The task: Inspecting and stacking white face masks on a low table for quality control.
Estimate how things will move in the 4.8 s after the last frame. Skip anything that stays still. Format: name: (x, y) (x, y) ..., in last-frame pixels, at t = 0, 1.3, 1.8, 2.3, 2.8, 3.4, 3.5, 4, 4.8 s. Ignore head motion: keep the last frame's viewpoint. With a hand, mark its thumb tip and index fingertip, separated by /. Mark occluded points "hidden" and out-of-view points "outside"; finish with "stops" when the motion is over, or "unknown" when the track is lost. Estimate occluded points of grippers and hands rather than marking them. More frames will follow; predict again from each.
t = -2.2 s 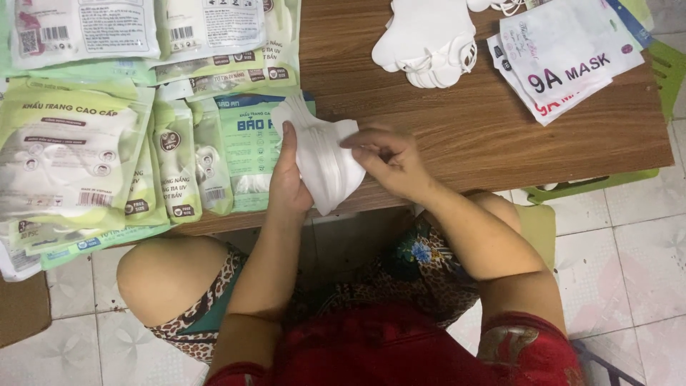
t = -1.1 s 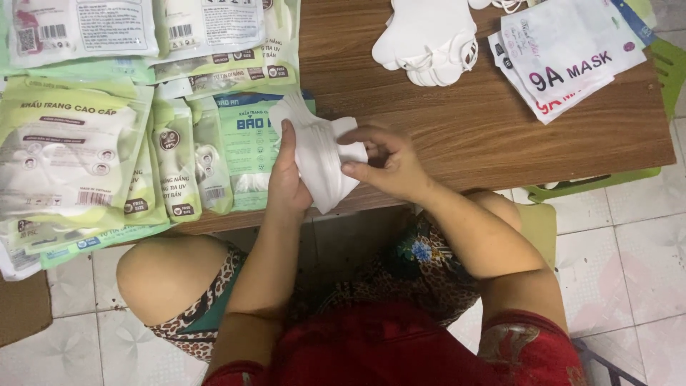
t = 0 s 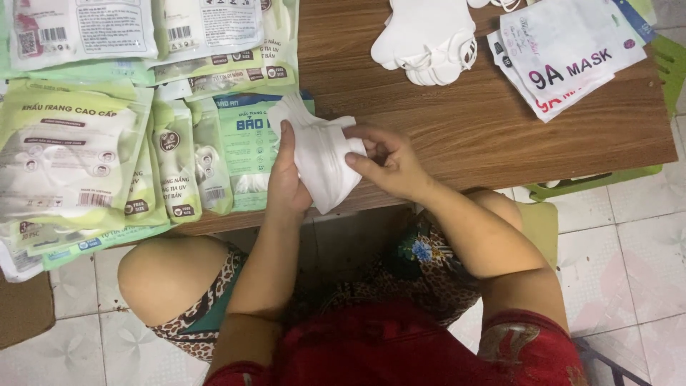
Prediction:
stack of white face masks: (322, 155) (323, 156) (321, 156) (322, 155) (323, 155) (323, 156) (323, 156) (322, 156) (351, 124)
left hand: (282, 122)/(314, 119) (282, 121)/(314, 120) (284, 123)/(316, 119) (285, 123)/(314, 122) (285, 121)/(317, 120) (285, 123)/(318, 122) (285, 123)/(317, 121) (284, 120)/(316, 118) (367, 173)/(322, 115)
right hand: (348, 158)/(343, 129) (345, 167)/(339, 139) (351, 160)/(342, 136) (345, 164)/(338, 138) (348, 155)/(340, 131) (347, 161)/(339, 133) (348, 158)/(339, 130) (348, 159)/(343, 121) (371, 149)/(365, 119)

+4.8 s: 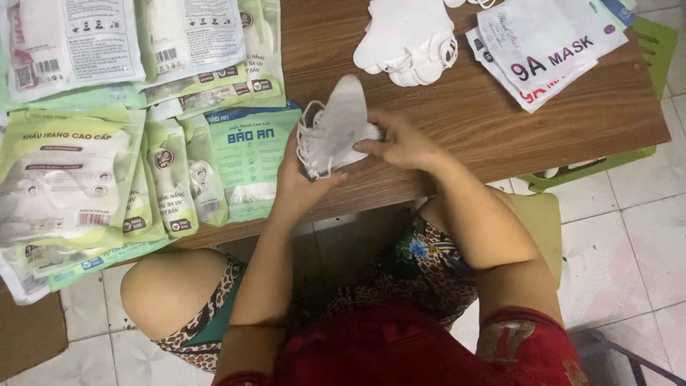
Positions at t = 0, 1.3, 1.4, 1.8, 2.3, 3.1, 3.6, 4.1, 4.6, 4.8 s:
stack of white face masks: (336, 131) (330, 142) (334, 142) (281, 127) (212, 136) (325, 138) (431, 75) (451, 77) (458, 81) (448, 109)
white pouch with purple 9A MASK lettering: (550, 40) (546, 36) (547, 40) (517, 11) (371, 140) (371, 140) (361, 130) (349, 123) (341, 113) (330, 109)
left hand: (353, 177)/(306, 124) (341, 171)/(339, 167) (343, 170)/(341, 166) (310, 159)/(306, 149) (260, 153)/(277, 164) (334, 173)/(338, 181) (404, 174)/(389, 143) (376, 182)/(376, 138) (358, 168)/(364, 156) (355, 154)/(353, 143)
right hand: (357, 154)/(349, 125) (484, 69)/(487, 64) (489, 67)/(487, 69) (489, 36)/(496, 37) (338, 113)/(334, 104) (362, 173)/(345, 154) (443, 98)/(453, 69) (465, 94)/(473, 66) (473, 99)/(481, 63) (464, 116)/(465, 89)

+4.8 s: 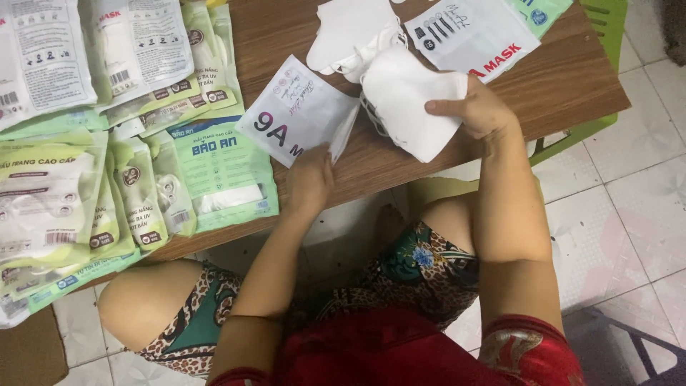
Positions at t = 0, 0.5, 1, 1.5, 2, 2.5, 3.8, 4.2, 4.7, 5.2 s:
stack of white face masks: (413, 103) (418, 122) (423, 123) (423, 123) (423, 123) (412, 126) (397, 153) (379, 156) (405, 140) (381, 151)
white pouch with purple 9A MASK lettering: (300, 116) (293, 114) (288, 127) (301, 129) (307, 123) (311, 121) (306, 128) (294, 122) (308, 124) (304, 125)
left hand: (328, 156)/(327, 146) (327, 153)/(325, 143) (322, 160)/(322, 151) (306, 161)/(307, 149) (304, 164)/(309, 150) (314, 161)/(319, 148) (352, 168)/(352, 147) (339, 152)/(336, 135) (337, 151)/(338, 141) (330, 144)/(336, 140)
right hand: (428, 108)/(427, 82) (429, 115)/(435, 77) (341, 167)/(334, 161) (334, 182)/(320, 174) (389, 113)/(391, 104) (419, 128)/(450, 102) (408, 150)/(411, 125) (396, 153)/(396, 131) (414, 140)/(429, 104) (398, 146)/(400, 127)

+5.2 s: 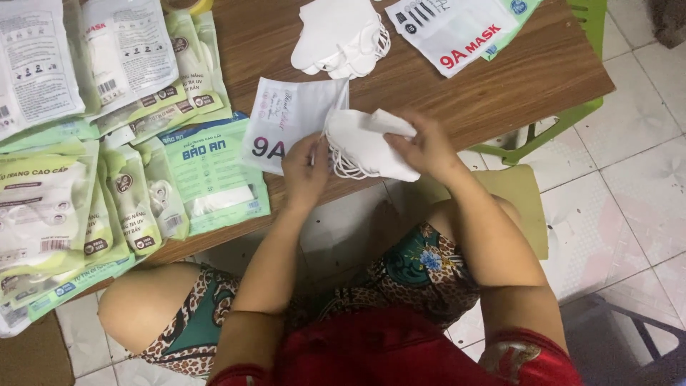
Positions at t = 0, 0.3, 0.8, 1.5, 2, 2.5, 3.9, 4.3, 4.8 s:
stack of white face masks: (370, 145) (375, 152) (372, 154) (373, 203) (372, 218) (382, 148) (365, 131) (355, 146) (345, 144)
white pouch with purple 9A MASK lettering: (295, 124) (292, 117) (283, 113) (325, 121) (321, 133) (318, 120) (308, 131) (306, 144) (307, 152)
left hand: (321, 141)/(327, 137) (335, 147)/(335, 135) (331, 153)/(330, 133) (342, 154)/(348, 149) (309, 147)/(312, 141) (329, 155)/(331, 145) (345, 155)/(338, 137) (339, 159)/(340, 142) (361, 167)/(369, 153)
right hand: (388, 139)/(388, 121) (393, 145)/(388, 129) (382, 144)/(383, 122) (370, 188)/(359, 180) (369, 200)/(352, 195) (394, 136)/(397, 116) (371, 137)/(377, 121) (358, 158)/(365, 133) (351, 157)/(347, 144)

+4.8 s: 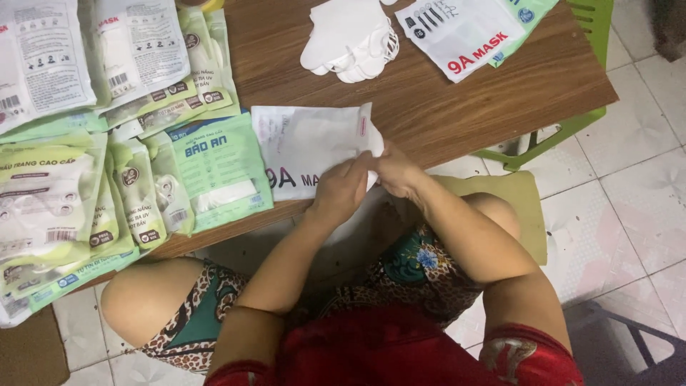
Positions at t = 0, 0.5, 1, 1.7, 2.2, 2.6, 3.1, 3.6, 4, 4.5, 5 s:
stack of white face masks: (348, 144) (344, 137) (348, 127) (349, 166) (217, 161) (207, 190) (200, 189) stops
white pouch with purple 9A MASK lettering: (311, 150) (315, 125) (335, 122) (343, 175) (222, 166) (216, 192) stops
loose pile of white face masks: (349, 40) (349, 40) (349, 40) (349, 40) (349, 40) (349, 40) (349, 40) (341, 53) (338, 58) (321, 103) (292, 109)
left hand: (363, 167)/(372, 153) (350, 151)/(334, 125) (373, 170)/(377, 143) (310, 190)/(298, 173) (213, 205)/(220, 197) (205, 295)/(197, 288) (97, 317)/(113, 306) (265, 246)/(262, 242) (332, 188)/(337, 184) (331, 184)/(334, 179) (329, 183)/(333, 178)
right hand: (353, 157)/(349, 145) (351, 158)/(354, 138) (361, 150)/(361, 135) (391, 111)/(395, 98) (282, 176)/(280, 148) (242, 193)/(250, 177) (243, 166)/(266, 161) (332, 86)/(335, 70) (335, 113)/(346, 82) (348, 106)/(362, 54) (353, 108)/(371, 65)

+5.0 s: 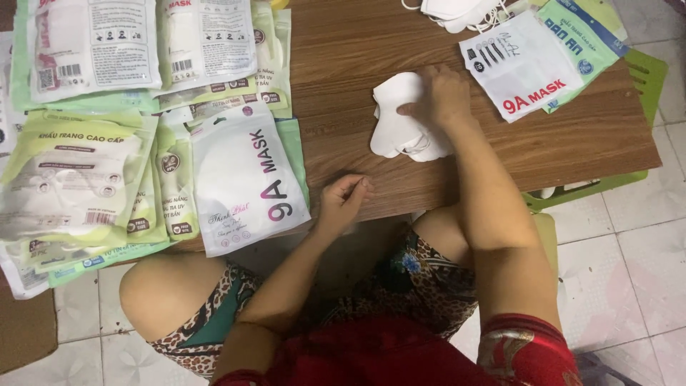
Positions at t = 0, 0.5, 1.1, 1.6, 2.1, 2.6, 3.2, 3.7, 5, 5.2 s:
loose pile of white face masks: (409, 118) (409, 118) (409, 118) (409, 118) (412, 110) (413, 109) (415, 98) (411, 106) (417, 95) (417, 95)
single white face mask: (399, 108) (400, 109) (387, 129) (367, 175) (368, 176) (368, 177) (367, 176) (366, 176) (359, 185) (363, 182)
single white face mask: hidden hidden hidden (413, 97) (400, 102) (403, 100) (406, 83) (393, 104) (377, 158) (373, 165)
left hand: (365, 185)/(369, 180) (365, 186)/(369, 181) (344, 173)/(339, 155) (334, 167)/(345, 167) (338, 168)/(345, 165) (338, 168)/(344, 164) (339, 167)/(344, 163) (337, 167)/(344, 162) (332, 165)/(342, 161) (331, 166)/(341, 160)
right hand: (398, 113)/(423, 73) (401, 115)/(420, 67) (402, 100)/(399, 95) (378, 120)/(375, 115) (396, 111)/(420, 57) (406, 106)/(418, 74) (416, 88)/(429, 63) (422, 85)/(426, 74) (380, 137)/(382, 135) (375, 142)/(377, 140)

